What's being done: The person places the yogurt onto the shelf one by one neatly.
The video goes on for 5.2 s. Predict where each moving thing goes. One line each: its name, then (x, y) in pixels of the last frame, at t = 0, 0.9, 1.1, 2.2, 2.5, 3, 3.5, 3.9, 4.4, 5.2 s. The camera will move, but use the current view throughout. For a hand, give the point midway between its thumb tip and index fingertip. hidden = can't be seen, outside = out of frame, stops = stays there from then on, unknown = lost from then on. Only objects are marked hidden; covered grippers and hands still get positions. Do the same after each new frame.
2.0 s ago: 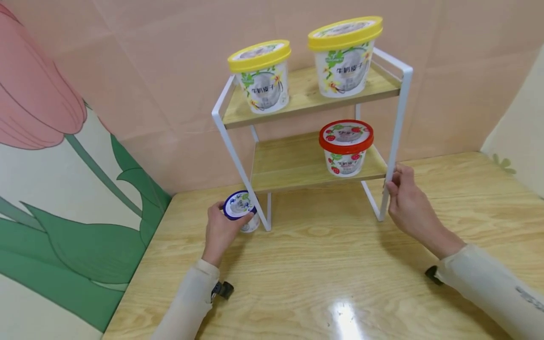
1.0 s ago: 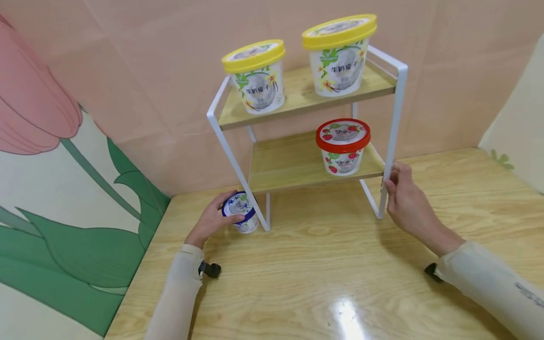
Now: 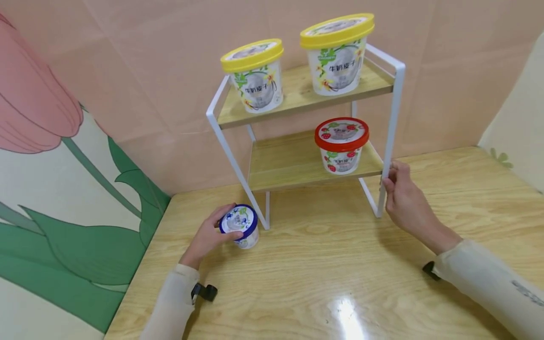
blue-lidded yogurt cup: (241, 226) (241, 234) (241, 235) (258, 238) (267, 238) (279, 238) (292, 237) (297, 238) stops
left hand: (249, 218) (248, 225) (244, 225) (263, 236) (272, 236) (285, 235) (299, 235) (303, 235) (298, 232) (303, 235)

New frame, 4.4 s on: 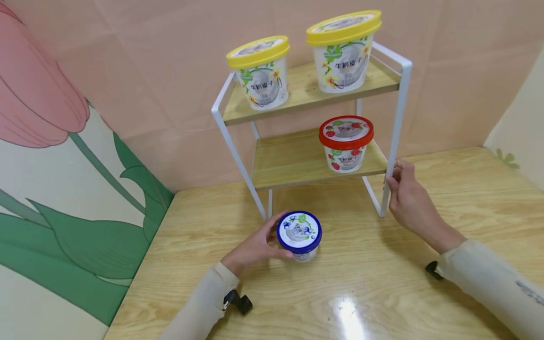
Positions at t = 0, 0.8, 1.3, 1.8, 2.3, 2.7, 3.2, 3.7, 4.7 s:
blue-lidded yogurt cup: (300, 236) (302, 236) (303, 235) (303, 236) (300, 232) (298, 226) (292, 217) (286, 199) (282, 171)
left hand: (301, 230) (306, 233) (308, 231) (308, 232) (304, 229) (301, 223) (293, 213) (286, 193) (281, 165)

